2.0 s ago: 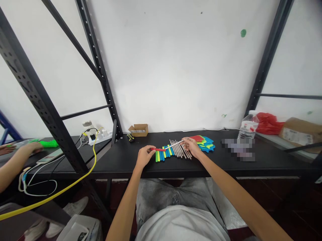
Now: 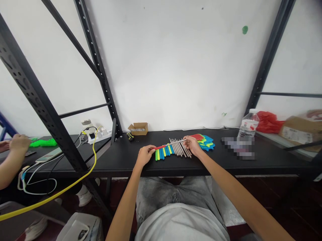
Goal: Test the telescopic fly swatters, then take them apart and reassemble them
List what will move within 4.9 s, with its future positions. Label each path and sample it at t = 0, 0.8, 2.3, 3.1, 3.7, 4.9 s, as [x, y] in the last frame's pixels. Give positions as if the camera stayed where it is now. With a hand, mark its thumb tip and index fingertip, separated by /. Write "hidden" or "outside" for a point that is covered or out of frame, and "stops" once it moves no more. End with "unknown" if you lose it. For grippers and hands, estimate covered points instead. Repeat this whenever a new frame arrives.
telescopic metal rod: [175, 143] [175, 142] [173, 142] [174, 143] [171, 146] [168, 146]
right hand: [186, 138]/[184, 139] [186, 137]/[184, 139] [181, 140]/[180, 140] [180, 142]/[178, 142] [178, 143]/[177, 146] [190, 142]/[190, 141]

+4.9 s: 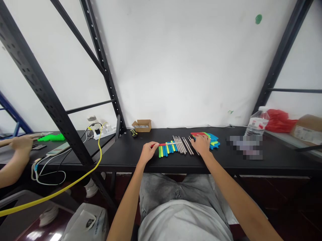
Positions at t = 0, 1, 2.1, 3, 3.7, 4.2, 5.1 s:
red swatter head: [197, 135] [194, 131] [189, 132] [187, 133] [190, 133] stops
right hand: [193, 139]/[194, 139] [199, 134]/[197, 127] [194, 133]/[195, 134] [192, 135]/[195, 129] [192, 135]/[199, 128] [195, 132]/[198, 133] [197, 131]/[197, 134]

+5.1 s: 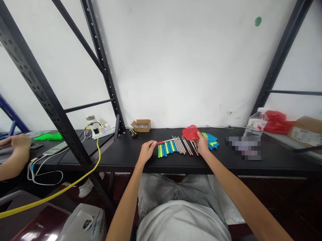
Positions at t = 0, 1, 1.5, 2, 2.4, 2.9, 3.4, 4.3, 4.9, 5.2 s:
left hand: [156, 142]/[158, 145] [157, 142]/[157, 148] [160, 145]/[159, 149] [159, 143]/[158, 153] [160, 146]/[159, 153] [160, 148]/[160, 150] [156, 143]/[156, 145] [153, 142]/[153, 143] stops
right hand: [196, 132]/[196, 134] [191, 135]/[191, 131] stops

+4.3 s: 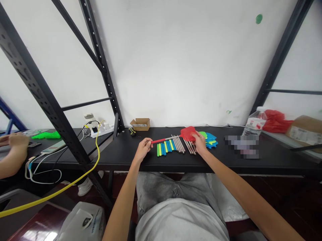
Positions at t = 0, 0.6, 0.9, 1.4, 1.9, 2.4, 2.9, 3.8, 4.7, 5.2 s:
red swatter handle: [158, 141] [158, 142] [158, 142] [157, 143] [158, 144] [158, 144] [157, 144] [155, 147] [148, 145] hidden
telescopic metal rod: [172, 138] [172, 139] [172, 138] [170, 140] [169, 141] [169, 141] [168, 141] [167, 143] [149, 139] [147, 141]
red swatter head: [189, 134] [188, 134] [188, 134] [185, 135] [183, 136] [183, 136] [182, 136] [181, 137] [152, 133] [144, 135]
left hand: [152, 141]/[152, 142] [153, 142]/[152, 143] [153, 142]/[153, 144] [156, 143]/[158, 143] [157, 144]/[158, 144] [157, 144]/[158, 145] [157, 144]/[158, 145] [160, 147]/[161, 147] [151, 145]/[149, 146] [156, 147]/[154, 150]
right hand: [193, 135]/[192, 130] [192, 135]/[191, 131] [192, 135]/[190, 132] [188, 134]/[187, 134] [187, 136]/[186, 139] [186, 136]/[186, 139] [185, 136]/[185, 139] [186, 135]/[184, 136] [189, 134]/[186, 135] [192, 135]/[189, 136]

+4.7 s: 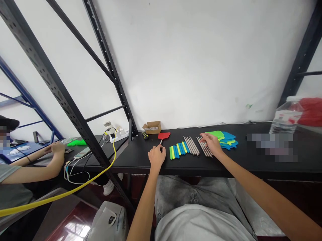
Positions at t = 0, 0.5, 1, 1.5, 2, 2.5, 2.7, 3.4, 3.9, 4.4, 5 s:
red swatter head: [164, 135] [156, 138] stops
green swatter head: [216, 135] [216, 135] [212, 135] [213, 135] [212, 127] [201, 138] [199, 138] [213, 125] [220, 125] [227, 124] [247, 120]
left hand: [164, 148]/[162, 149] [169, 149]/[167, 153] [170, 152]/[168, 155] [171, 151]/[168, 153] [171, 150]/[168, 153] [171, 150]/[168, 154] [170, 150]/[169, 153] [215, 148]/[210, 148] [212, 148]/[213, 149] [212, 148]/[212, 148] [212, 151]/[212, 151]
right hand: [203, 135]/[200, 135] [207, 135]/[203, 136] [213, 131]/[216, 131] [214, 136]/[220, 133] [215, 130]/[218, 132] [206, 139]/[210, 141] [203, 141]/[208, 141] [216, 129]/[218, 131] [222, 130]/[225, 133] [228, 128]/[230, 132] [247, 125]/[248, 129]

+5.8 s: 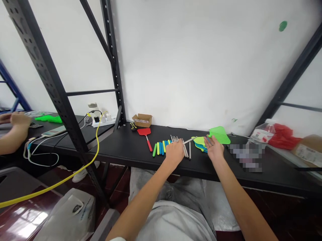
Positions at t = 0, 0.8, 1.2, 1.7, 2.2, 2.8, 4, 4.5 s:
green swatter head: [220, 135] [209, 130] [207, 127] [208, 127] [208, 132] [207, 136] [213, 140] [215, 142]
telescopic metal rod: [187, 141] [189, 141] [188, 142] [189, 142] [190, 142] [186, 147] stops
green swatter handle: [155, 150] [155, 150] [155, 150] [155, 150] [155, 150] [155, 150] [156, 146] [166, 144]
left hand: [182, 146]/[180, 145] [180, 148]/[180, 149] [180, 149]/[181, 151] [183, 147]/[184, 153] [183, 148]/[183, 148] [184, 149]/[181, 150] [154, 149]/[151, 150] [165, 146]/[163, 145]
right hand: [211, 136]/[212, 137] [202, 132]/[202, 133] [200, 134]/[201, 134] [201, 134]/[201, 134] [200, 134]/[201, 136] [190, 142]/[189, 141] [195, 142]/[194, 144] [196, 142]/[195, 144]

